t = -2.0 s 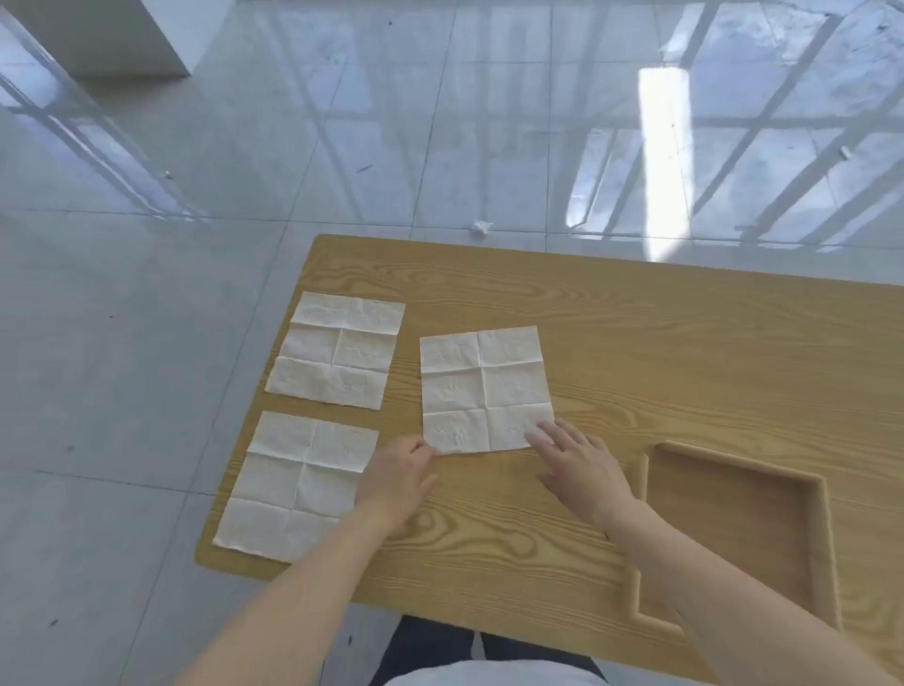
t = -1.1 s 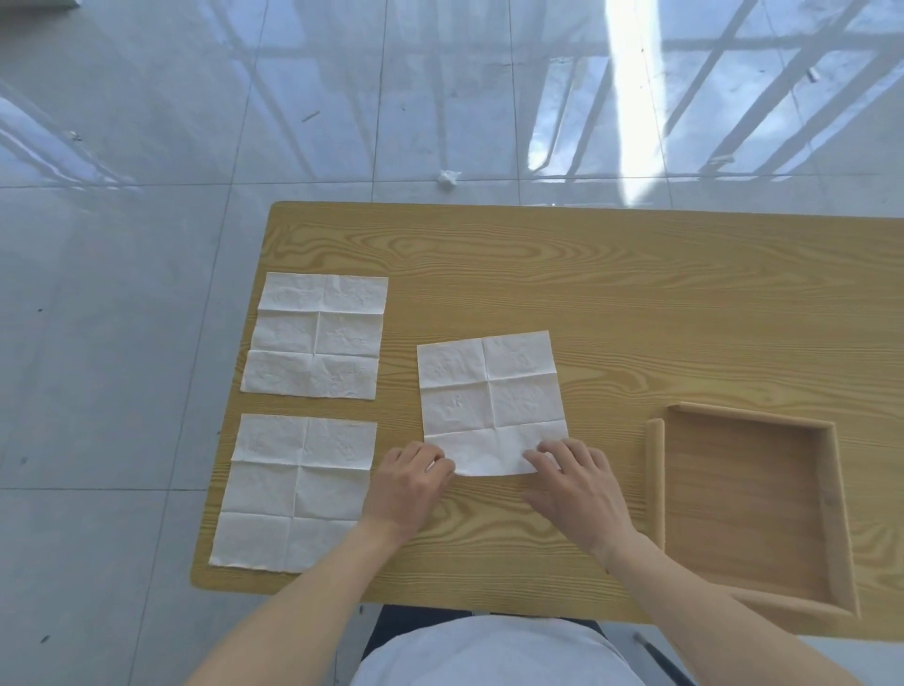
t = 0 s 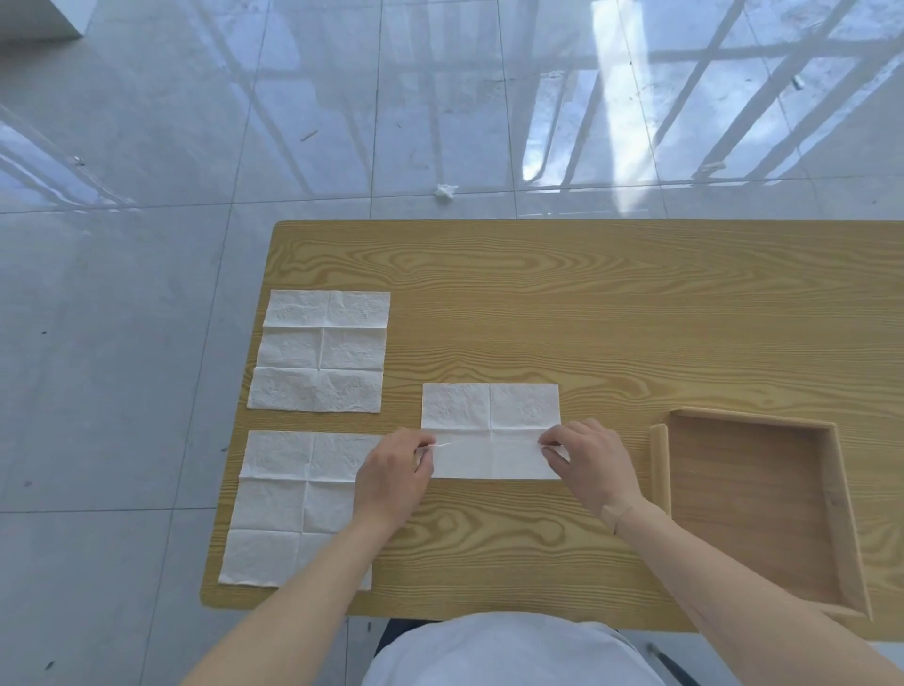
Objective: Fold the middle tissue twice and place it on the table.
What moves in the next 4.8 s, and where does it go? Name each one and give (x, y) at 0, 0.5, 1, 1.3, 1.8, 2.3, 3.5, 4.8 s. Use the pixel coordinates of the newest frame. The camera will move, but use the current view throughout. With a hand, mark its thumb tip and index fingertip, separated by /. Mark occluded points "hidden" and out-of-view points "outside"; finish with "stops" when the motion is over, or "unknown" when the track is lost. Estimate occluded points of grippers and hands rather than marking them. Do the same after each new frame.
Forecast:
white paper tissue: (490, 431) (490, 431) (490, 430) (491, 430) (489, 432) (490, 436) (497, 426) (497, 454)
left hand: (426, 449)/(432, 440) (427, 439)/(429, 432) (422, 435)/(415, 427) (445, 445)/(443, 419) (442, 435)/(441, 430) (449, 440)/(449, 428) (440, 440)/(443, 443) (461, 482)/(443, 433)
right hand: (548, 444)/(543, 445) (547, 430)/(543, 430) (552, 438)/(553, 413) (536, 443)/(535, 412) (533, 434)/(536, 426) (536, 435)/(537, 435) (556, 449)/(553, 443) (532, 488)/(553, 439)

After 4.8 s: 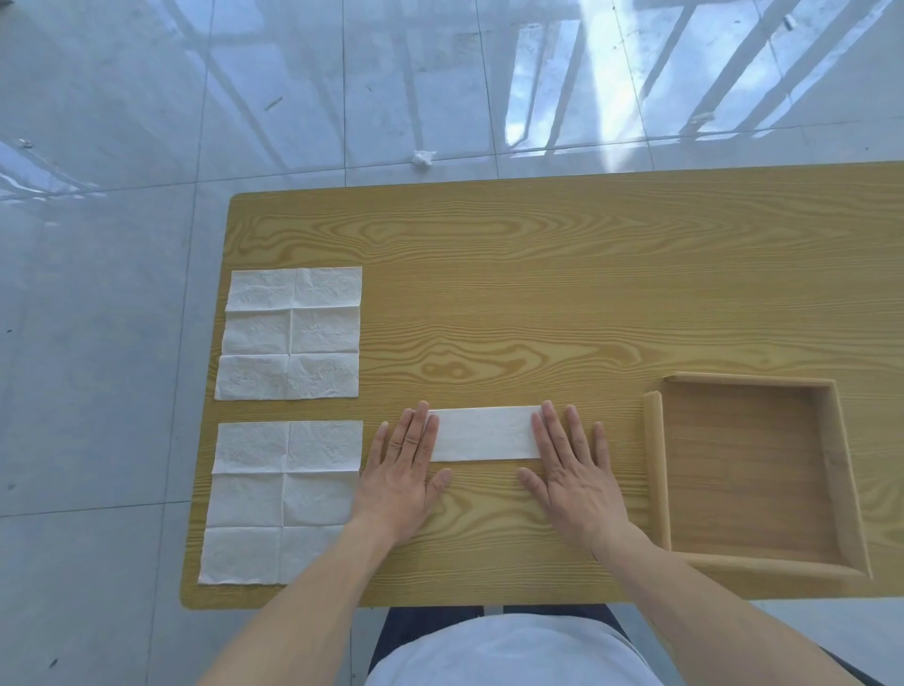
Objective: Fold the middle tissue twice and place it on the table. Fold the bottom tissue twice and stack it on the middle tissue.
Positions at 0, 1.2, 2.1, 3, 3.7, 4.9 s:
white paper tissue: (484, 433) (477, 433) (526, 421) (502, 410) stops
left hand: (447, 465)/(426, 414) (427, 441)/(426, 425) (539, 423)/(521, 389) (508, 465)/(504, 410) (480, 483)/(468, 442) (215, 628)/(221, 567)
right hand: (522, 466)/(543, 414) (532, 479)/(579, 415) (535, 481)/(580, 413) (534, 482)/(580, 413) (540, 494)/(556, 450) (319, 628)/(325, 575)

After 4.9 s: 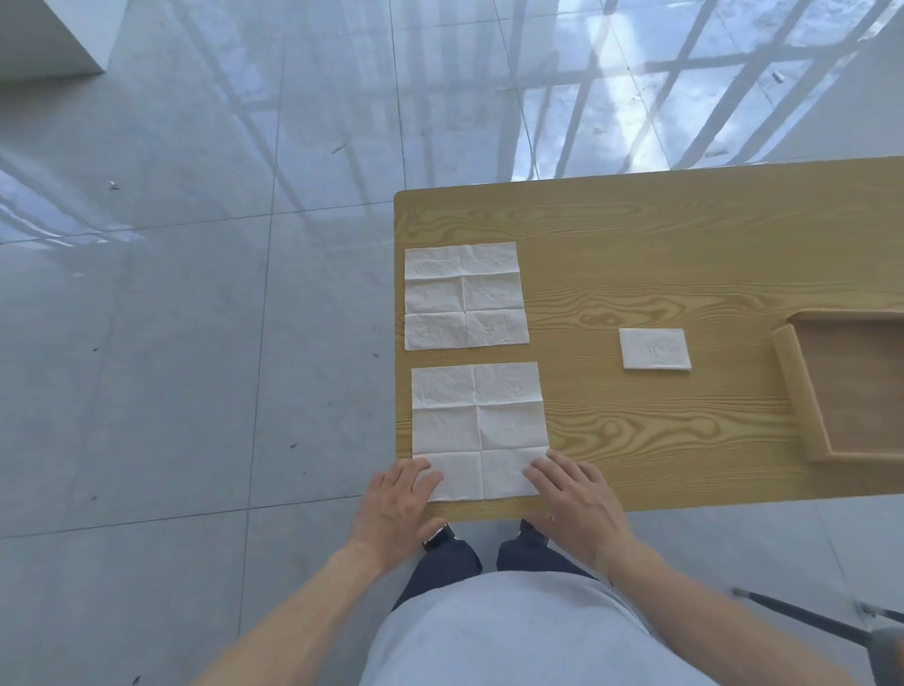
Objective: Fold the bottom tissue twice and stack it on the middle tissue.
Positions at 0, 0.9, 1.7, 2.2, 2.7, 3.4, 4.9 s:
white paper tissue: (479, 429) (483, 453) (482, 433) (484, 431) (483, 431) (483, 433) (491, 448)
left hand: (437, 538)/(432, 487) (427, 519)/(428, 521) (426, 439)/(428, 442) (428, 437)/(423, 432) (441, 444)/(434, 419) (437, 432)/(438, 421) (418, 482)/(432, 475)
right hand: (535, 530)/(533, 485) (555, 515)/(554, 519) (543, 431)/(539, 436) (542, 427)/(542, 422) (531, 436)/(529, 415) (530, 429)/(531, 430) (556, 467)/(548, 465)

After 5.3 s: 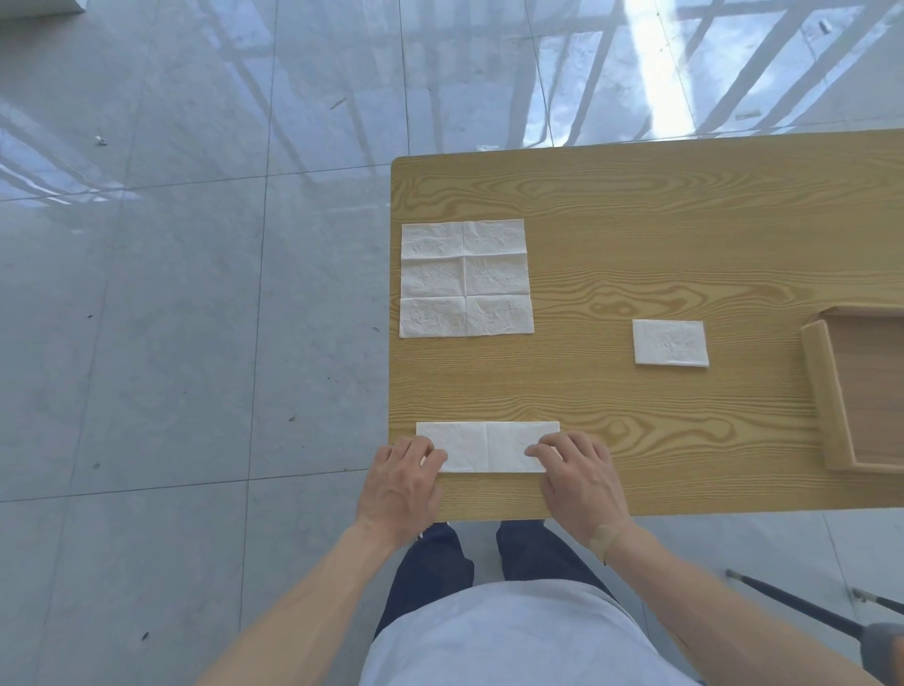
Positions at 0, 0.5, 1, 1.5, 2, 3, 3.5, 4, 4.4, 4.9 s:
white paper tissue: (487, 447) (489, 444) (488, 444) (492, 446) (493, 445) (498, 445) (538, 447) (532, 447) (514, 444) (519, 446)
left hand: (429, 485)/(437, 468) (496, 455)/(480, 409) (487, 458)/(468, 414) (450, 458)/(434, 416) (439, 446)/(432, 405) (454, 428)/(450, 426) (533, 439)/(522, 439) (515, 441)/(514, 427) (498, 436)/(494, 411) (491, 434)/(502, 426)
right hand: (558, 479)/(536, 456) (496, 458)/(506, 411) (494, 456)/(509, 412) (532, 450)/(552, 409) (551, 481)/(558, 435) (549, 486)/(554, 437) (561, 490)/(567, 443) (563, 488)/(566, 441) (536, 463)/(540, 420) (531, 457)/(535, 414)

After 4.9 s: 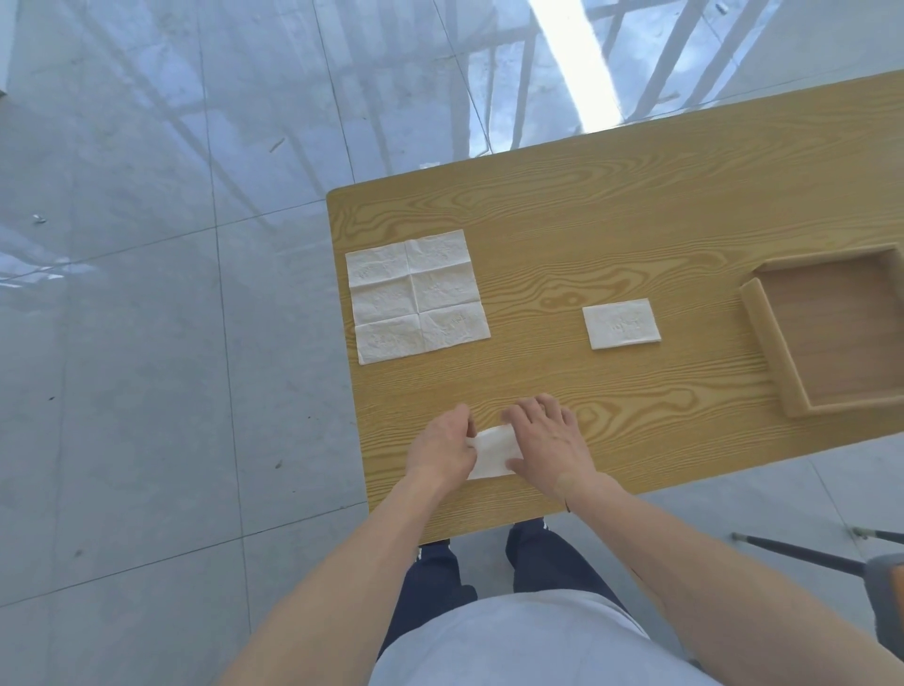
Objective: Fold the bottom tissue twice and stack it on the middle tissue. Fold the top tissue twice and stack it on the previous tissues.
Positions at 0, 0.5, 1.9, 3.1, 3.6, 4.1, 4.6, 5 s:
white paper tissue: (493, 451) (505, 437) (633, 340) (621, 324) stops
left hand: (463, 444)/(472, 434) (479, 429)/(476, 427) (606, 341)/(599, 343) (594, 323)/(592, 330) (592, 324)/(587, 331) (581, 361)/(571, 370) (472, 391)/(460, 384) (368, 390)/(361, 374)
right hand: (507, 459)/(503, 417) (536, 436)/(540, 444) (661, 334)/(663, 329) (650, 318)/(656, 320) (649, 318)/(657, 320) (637, 343)/(640, 346) (554, 370)/(551, 362) (475, 367)/(473, 345)

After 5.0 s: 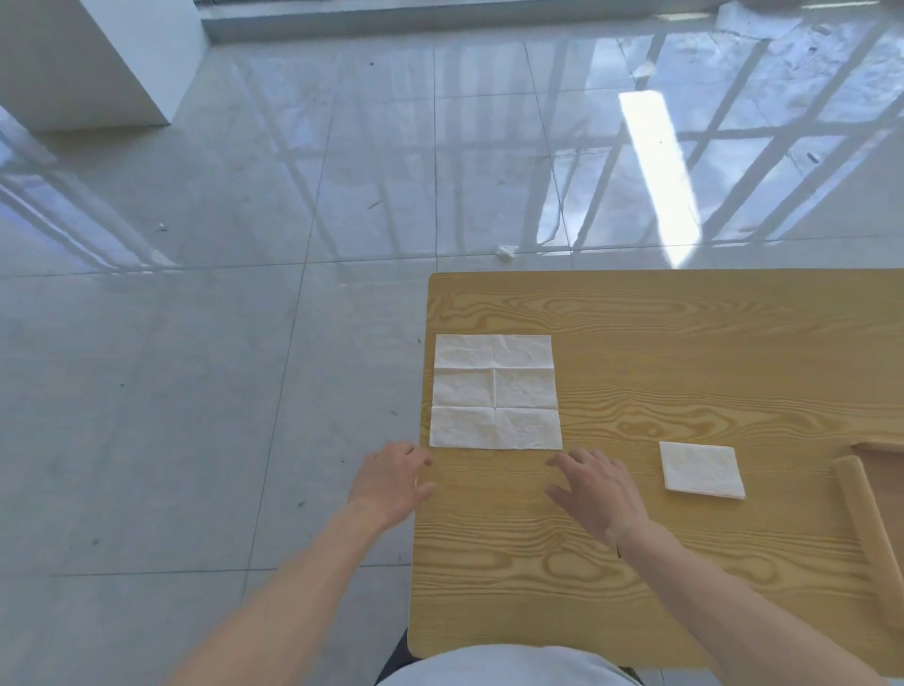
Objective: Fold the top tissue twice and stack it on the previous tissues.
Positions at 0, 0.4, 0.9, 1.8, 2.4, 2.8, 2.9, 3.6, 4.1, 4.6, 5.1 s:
left hand: (436, 477)/(430, 457) (437, 452)/(438, 429) (417, 461)/(428, 460) (450, 452)/(447, 430) (443, 407)/(437, 402) (453, 406)/(444, 387) (486, 426)/(479, 395) (458, 447)/(439, 409) (452, 403)/(448, 385) (450, 386)/(450, 386) (453, 381)/(454, 382)
right hand: (546, 480)/(545, 454) (543, 458)/(535, 432) (570, 462)/(557, 463) (538, 438)/(538, 437) (544, 403)/(543, 393) (535, 405)/(539, 382) (513, 424)/(513, 394) (534, 441)/(552, 406) (537, 408)/(537, 386) (537, 395)/(538, 392) (534, 396)/(537, 396)

